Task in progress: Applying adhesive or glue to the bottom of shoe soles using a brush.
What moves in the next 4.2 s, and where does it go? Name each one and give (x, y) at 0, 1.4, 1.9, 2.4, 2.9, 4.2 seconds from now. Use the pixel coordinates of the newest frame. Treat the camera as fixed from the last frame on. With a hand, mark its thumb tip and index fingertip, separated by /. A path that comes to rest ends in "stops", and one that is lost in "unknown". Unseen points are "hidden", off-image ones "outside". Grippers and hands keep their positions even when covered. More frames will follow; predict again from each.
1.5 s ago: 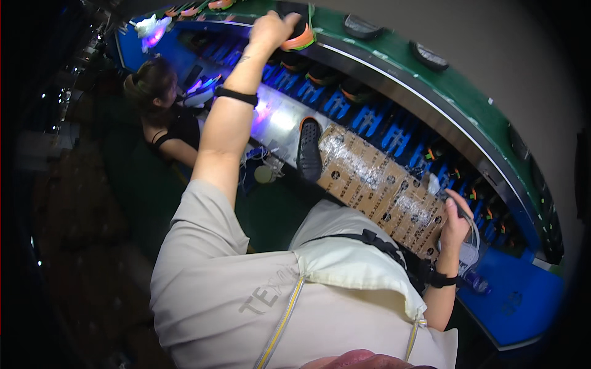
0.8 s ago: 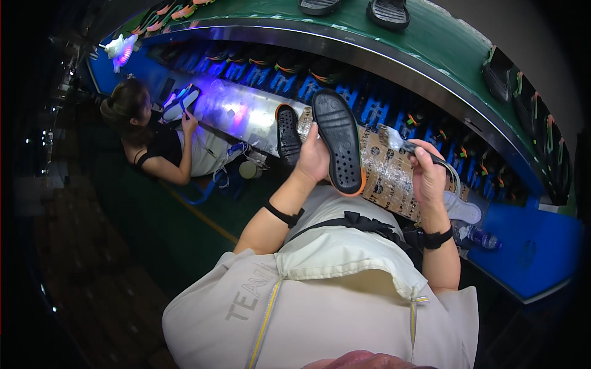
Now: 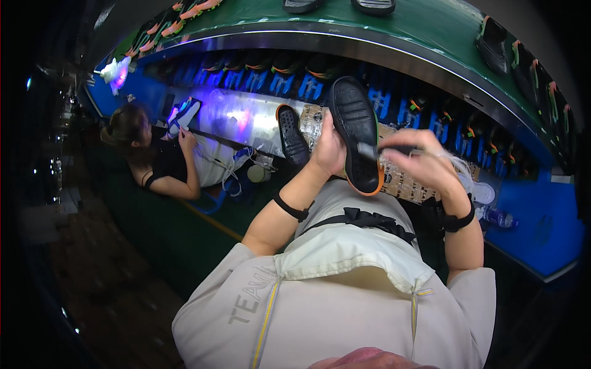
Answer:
glue brush with feed tube: (390, 150) (376, 168) (376, 161) (396, 153) (400, 145) (381, 105)
black sole with orange heel: (356, 135) (329, 84) (390, 95) (349, 94) (341, 161) (351, 127)
left hand: (329, 111)/(363, 108) (271, 62)/(353, 55) (386, 50)/(402, 78) (328, 59)/(360, 69) (329, 154)/(348, 156) (320, 126)/(363, 117)
right hand: (388, 156)/(385, 145) (374, 176)/(363, 156) (378, 165)/(362, 151) (395, 165)/(387, 149) (395, 146)/(392, 142) (365, 123)/(365, 103)

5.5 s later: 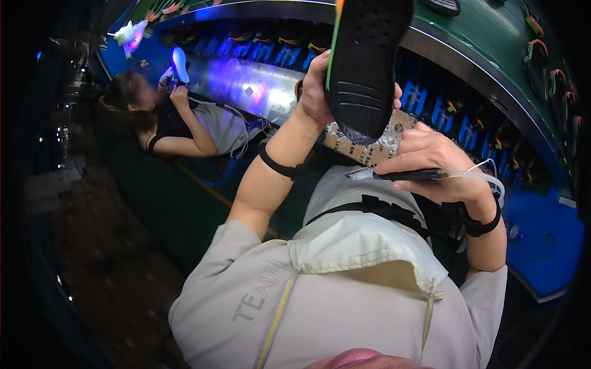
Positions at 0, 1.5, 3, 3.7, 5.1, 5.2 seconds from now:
glue brush with feed tube: (397, 174) (438, 153) (454, 139) (409, 122) (404, 162) (413, 138)
black sole with orange heel: (367, 60) (308, 114) (302, 108) stops
black sole with orange heel: hidden hidden (342, 82) (384, 106) (358, 73) (358, 62)
left hand: (324, 49)/(391, 65) (298, 99)/(293, 93) (338, 76)/(356, 72) (356, 83)/(393, 84) (319, 49)/(392, 55) (313, 37)/(389, 45)
right hand: (397, 182)/(382, 163) (435, 159)/(433, 147) (452, 141)/(448, 130) (403, 125)/(402, 112) (403, 153)/(398, 134) (404, 154)/(399, 133)

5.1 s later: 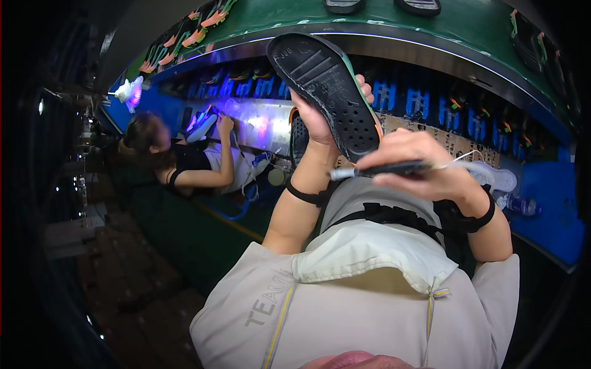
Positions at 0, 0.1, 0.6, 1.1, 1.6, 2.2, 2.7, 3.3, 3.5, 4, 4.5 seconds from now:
glue brush with feed tube: (380, 170) (382, 146) (392, 130) (389, 154) (421, 132) (384, 103) (380, 102) (351, 132) (348, 150) (351, 162) (361, 169)
black sole with orange heel: (328, 96) (323, 87) (363, 67) (380, 86) (348, 147) (369, 137) (359, 121) (338, 108) (329, 100) (294, 88) (336, 93)
left hand: (290, 83)/(354, 71) (280, 75)/(348, 63) (313, 36)/(361, 25) (368, 51)/(385, 77) (314, 143)/(350, 153) (352, 139)/(381, 136) (341, 126)/(376, 121) (317, 121)/(355, 109) (305, 117)/(340, 103) (263, 108)/(336, 88) (296, 91)/(338, 89)
right hand: (379, 162)/(369, 146) (378, 162)/(367, 145) (388, 155)/(374, 135) (392, 165)/(376, 149) (418, 134)/(413, 129) (376, 106)/(377, 101) (375, 110)/(372, 97) (352, 134)/(343, 114) (353, 152)/(338, 136) (356, 175)/(337, 161) (368, 185)/(345, 172)

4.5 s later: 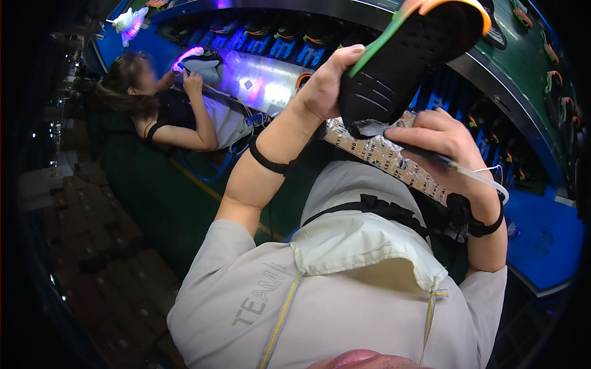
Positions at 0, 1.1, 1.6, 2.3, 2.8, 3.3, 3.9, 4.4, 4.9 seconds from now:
glue brush with feed tube: (408, 146) (454, 114) (461, 145) (460, 124) (422, 83) (421, 138) (420, 83) (420, 105) (420, 128)
black sole with orange heel: (406, 63) outside outside stops
black sole with orange heel: hidden hidden hidden outside (384, 97) (384, 94) (391, 106) (360, 69) (364, 42)
left hand: (356, 47)/(395, 62) outside outside outside (353, 70)/(388, 67) (356, 65)/(395, 69) (354, 71)/(394, 69) (316, 43)/(385, 44) (299, 10)/(382, 9)
right hand: (409, 165)/(395, 144) (456, 126)/(458, 108) (458, 148)/(459, 136) (466, 126)/(461, 117) (427, 86)/(422, 78) (419, 140)/(414, 126) (414, 104)/(410, 84) (407, 120)/(404, 102) (411, 131)/(403, 108)

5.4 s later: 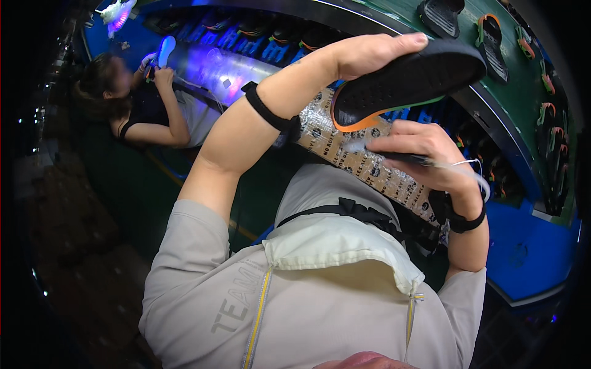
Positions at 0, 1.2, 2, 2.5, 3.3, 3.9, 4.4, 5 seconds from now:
glue brush with feed tube: (390, 153) (391, 108) (367, 109) (364, 110) (380, 133) (380, 142) (402, 141) (407, 154)
black sole with orange heel: (408, 83) (350, 130) (353, 112) (342, 97) (340, 57) (396, 78) (345, 90) outside
left hand: (420, 37)/(427, 63) (335, 126)/(364, 129) (330, 109)/(364, 107) (315, 97)/(348, 93) (302, 40)/(369, 55) (365, 51)/(386, 68) (316, 65)/(356, 76) outside
right hand: (388, 159)/(373, 140) (385, 109)/(385, 104) (364, 113)/(363, 93) (359, 124)/(355, 103) (373, 160)/(363, 137) (378, 155)/(366, 134) (393, 163)/(390, 138) (400, 161)/(400, 143)

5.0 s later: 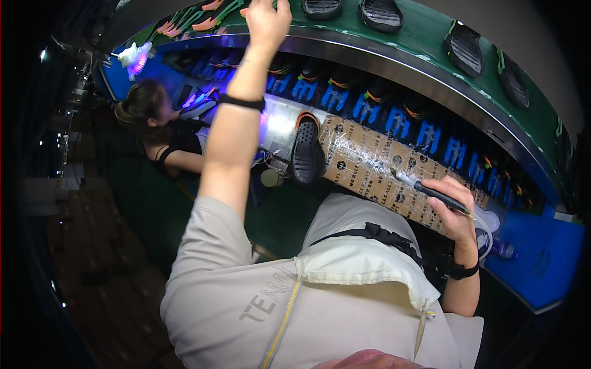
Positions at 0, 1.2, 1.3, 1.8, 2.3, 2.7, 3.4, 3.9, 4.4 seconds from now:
glue brush with feed tube: (432, 193) (416, 147) (408, 135) (402, 187) (396, 155) (388, 160) (397, 199) (390, 180) (407, 174)
black sole with orange heel: hidden (365, 149) (371, 154) (371, 147) (372, 158) (359, 138) (344, 99) (406, 108) (367, 108)
left hand: (286, 1)/outside (337, 128)/(369, 121) (339, 129)/(377, 124) (343, 119)/(380, 117) (342, 123)/(384, 122) (321, 108)/(368, 100) (289, 65)/(355, 50) (392, 58)/(422, 78) (345, 72)/(375, 81)
right hand: (425, 201)/(425, 183) (414, 146)/(411, 138) (407, 136)/(404, 128) (401, 184)/(397, 173) (390, 162)/(386, 145) (384, 174)/(382, 160) (393, 204)/(385, 187) (393, 184)/(381, 166) (402, 186)/(394, 170)

